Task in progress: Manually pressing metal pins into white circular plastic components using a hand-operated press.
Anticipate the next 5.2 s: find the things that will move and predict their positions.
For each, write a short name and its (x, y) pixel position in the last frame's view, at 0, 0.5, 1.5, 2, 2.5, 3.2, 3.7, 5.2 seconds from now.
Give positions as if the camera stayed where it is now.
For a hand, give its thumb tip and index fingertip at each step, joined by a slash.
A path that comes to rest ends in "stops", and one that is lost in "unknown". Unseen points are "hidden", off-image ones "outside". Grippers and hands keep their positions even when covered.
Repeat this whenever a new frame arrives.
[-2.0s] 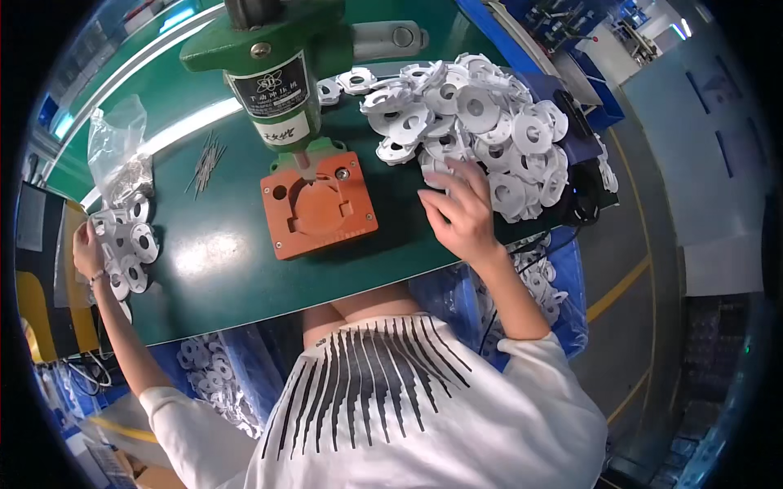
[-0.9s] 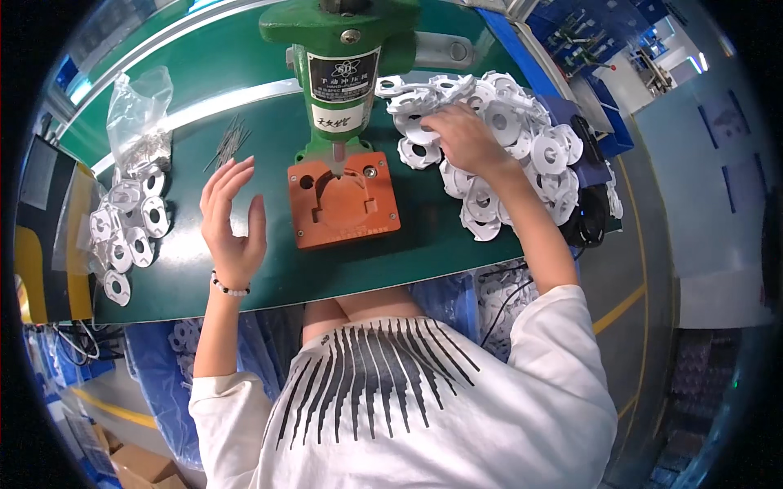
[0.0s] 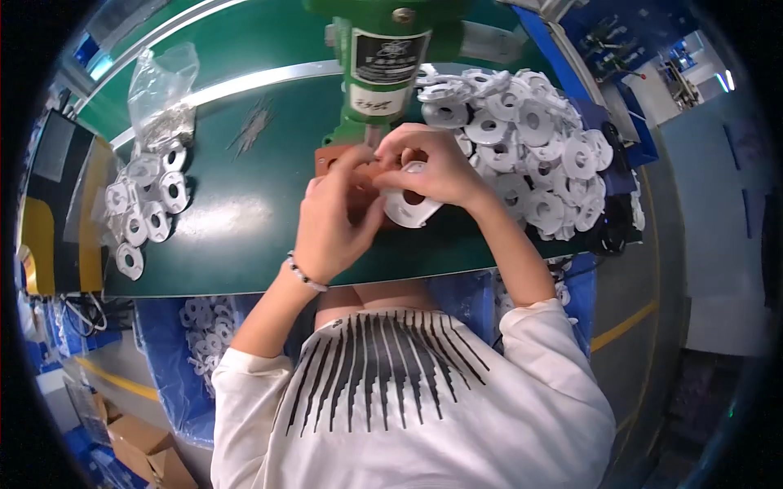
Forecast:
white plastic ring component: (412, 202) (409, 208) (372, 184) stops
thin metal pin: hidden hidden hidden hidden (287, 139) (362, 150) (363, 154) hidden
metal hand press lever: (504, 45) (504, 45) (504, 45) (504, 45) (504, 45) (504, 45) (504, 45) outside
left hand: (374, 202)/(368, 159) (381, 235)/(386, 218) (259, 144)/(258, 133) (275, 118)/(269, 115) (279, 140)/(285, 136) (356, 158)/(358, 147) (363, 158)/(361, 149) (365, 149)/(356, 126)
right hand: (382, 183)/(383, 161) (369, 177)/(361, 169) (385, 250)/(390, 196) (393, 290)/(391, 263) (385, 279)/(377, 265) (367, 249)/(367, 231) (369, 248)/(366, 231) unknown

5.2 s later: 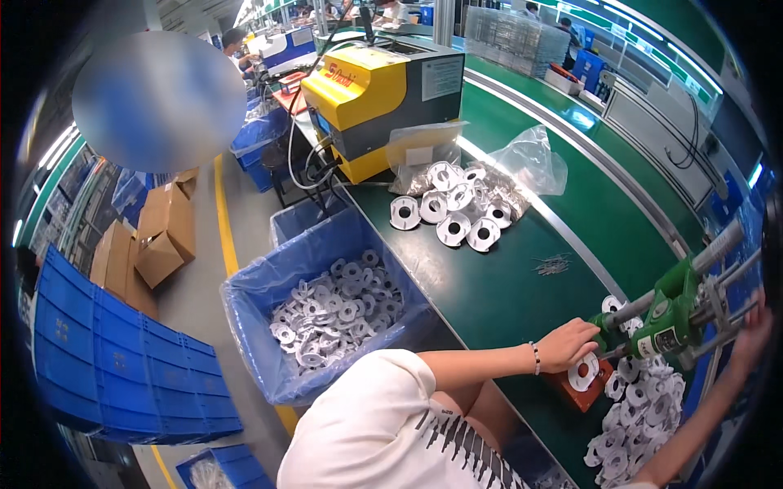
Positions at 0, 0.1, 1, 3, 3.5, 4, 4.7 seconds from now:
white plastic ring component: hidden hidden hidden (603, 447) (606, 443) (621, 431) (583, 369)
metal hand press lever: (729, 328) (738, 320) (701, 321) (689, 358) stops
left hand: (591, 348)/(596, 330) (591, 346)/(596, 331) (584, 349)/(594, 332) (459, 418)/(506, 370) unknown

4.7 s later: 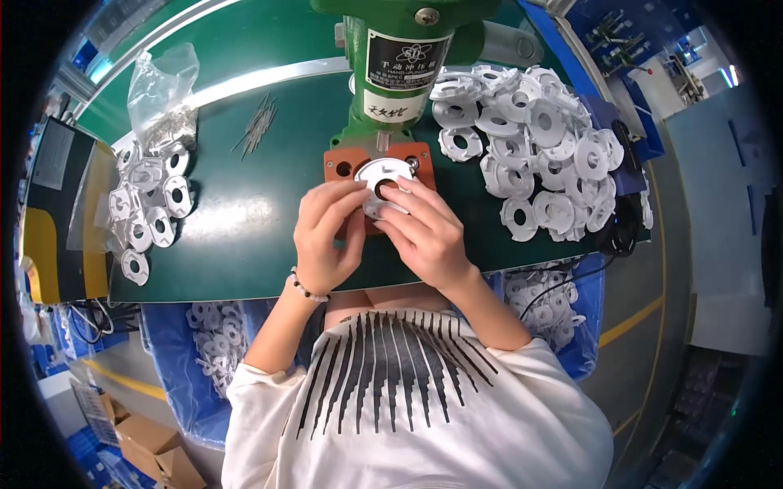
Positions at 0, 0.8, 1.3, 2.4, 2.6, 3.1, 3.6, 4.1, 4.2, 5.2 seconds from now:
white plastic ring component: (385, 186) (370, 179) (385, 187) stops
thin metal pin: hidden hidden hidden (238, 137) (282, 161) (378, 217) (370, 156) (376, 153) (377, 153) hidden
left hand: (352, 212)/(364, 193) (356, 211)/(376, 193) (388, 236)/(374, 182) (233, 147)/(228, 143) (262, 172)/(264, 167) (361, 220)/(367, 210) (361, 159)/(359, 151) (369, 153)/(365, 145) (368, 153)/(366, 145) (355, 151)/(358, 123)
right hand: (382, 222)/(384, 209) (414, 213)/(413, 182) (403, 217)/(399, 198) (427, 257)/(443, 229) (426, 259)/(435, 234) (379, 228)/(385, 220) (390, 215)/(389, 205) (390, 217)/(389, 211) unknown

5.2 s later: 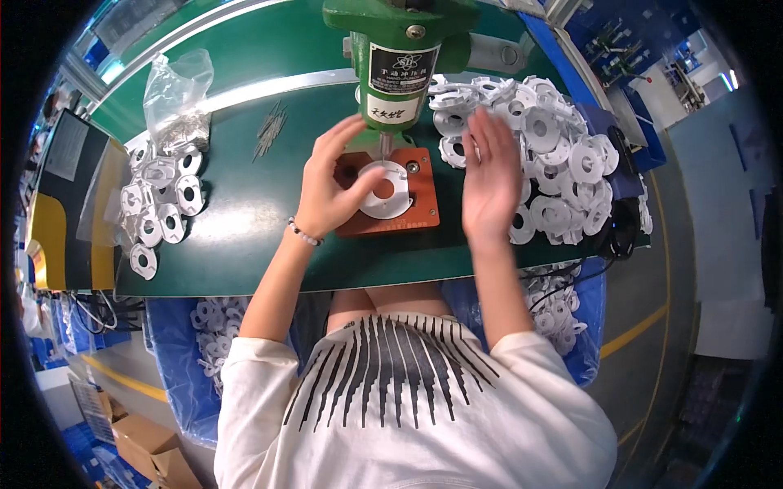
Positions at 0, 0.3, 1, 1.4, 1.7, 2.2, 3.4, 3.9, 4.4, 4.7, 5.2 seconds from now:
white plastic ring component: (384, 189) (384, 189) (384, 189) (384, 189) (383, 187) (181, 190) hidden hidden hidden hidden hidden
white plastic ring component: (521, 224) (521, 224) (521, 224) (521, 224) (521, 224) (513, 222) (384, 185) stops
thin metal pin: hidden hidden hidden hidden hidden hidden hidden hidden hidden (255, 161) (264, 189)
metal hand press lever: (509, 55) (486, 16) (567, 121) (502, 43) (509, 56) stops
left hand: (360, 156)/(363, 129) (347, 165)/(365, 140) (348, 166)/(366, 142) (350, 167)/(365, 147) (375, 182)/(373, 154) (171, 188)/(158, 181) (381, 239)/(380, 190) (379, 242)/(375, 188) (254, 157)/(245, 151) (249, 167)/(241, 166) (259, 194)/(254, 188)
right hand: (497, 141)/(489, 106) outside (594, 241)/(610, 223) (444, 7)/(453, 27) (530, 95)/(527, 111) (505, 239)/(515, 227) (367, 236)/(378, 193) (387, 244)/(382, 205) (437, 255)/(442, 233) (435, 254)/(440, 232) (435, 253)/(436, 236)

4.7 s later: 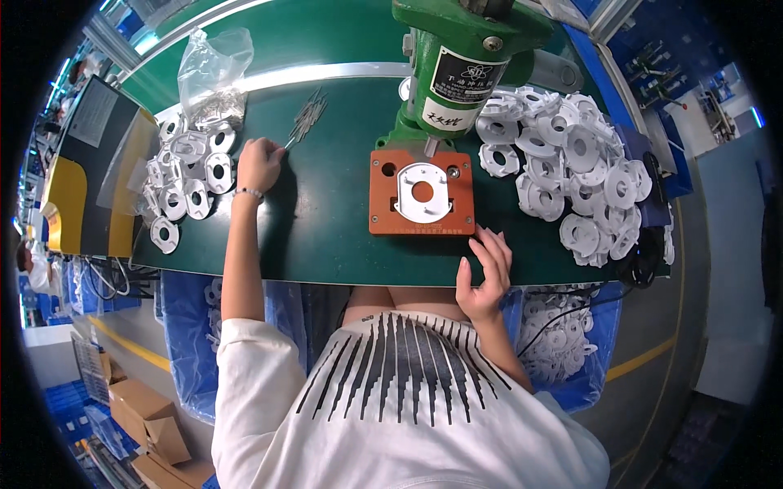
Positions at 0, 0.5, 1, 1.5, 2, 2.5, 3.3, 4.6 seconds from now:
thin metal pin: (289, 145) (296, 175) (335, 163) (411, 162) (416, 157) (417, 156) hidden hidden
metal hand press lever: (568, 75) (568, 75) (568, 75) (568, 75) (568, 75) (568, 75) (568, 75) outside
left hand: (282, 150)/(274, 149) (291, 179)/(286, 172) (330, 167)/(328, 161) (399, 167)/(405, 157) (411, 159)/(411, 150) (413, 162)/(418, 151) (411, 166)/(415, 154) (440, 213)/(420, 154)
right hand: (464, 260)/(471, 239) (464, 259)/(467, 243) (461, 260)/(461, 245) (427, 230)/(427, 221) (426, 229)/(425, 222) (426, 229)/(425, 222) (486, 176)/(502, 146) outside

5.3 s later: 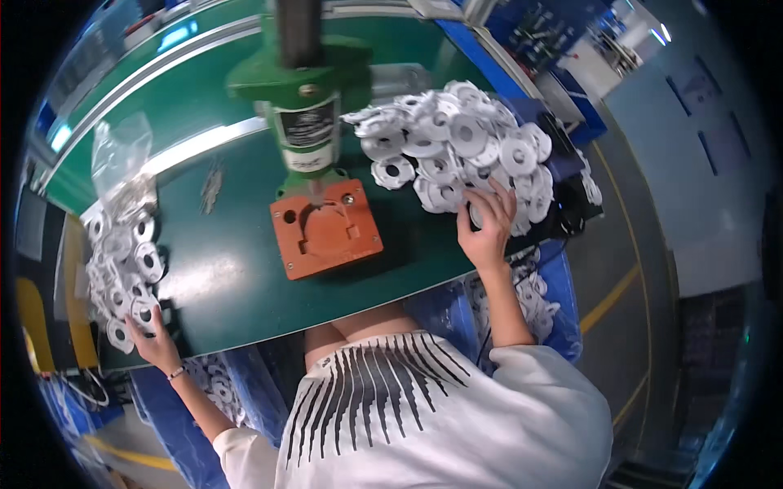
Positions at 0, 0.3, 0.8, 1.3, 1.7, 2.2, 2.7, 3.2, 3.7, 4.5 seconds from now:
white plastic ring component: (393, 171) (393, 171) (389, 185) (334, 219) (326, 226) stops
thin metal pin: hidden hidden hidden hidden hidden hidden hidden (235, 157) (303, 191) (322, 196)
left hand: (149, 308)/(127, 314) (146, 298)/(116, 304) (144, 304)/(120, 303) (331, 266)/(330, 218) (304, 235)/(313, 202) (291, 225)/(290, 198) (218, 166)/(212, 165) (229, 169)/(235, 162) (297, 195)/(295, 190) (316, 198)/(310, 193)
right hand: (463, 207)/(465, 201) (416, 220)/(424, 207) (386, 207)/(395, 201) (325, 238)/(335, 222) (342, 255)/(340, 232) (356, 243)/(355, 219) (384, 243)/(402, 211) (383, 248)/(394, 218) (376, 260)/(380, 234) (360, 276)/(348, 262)

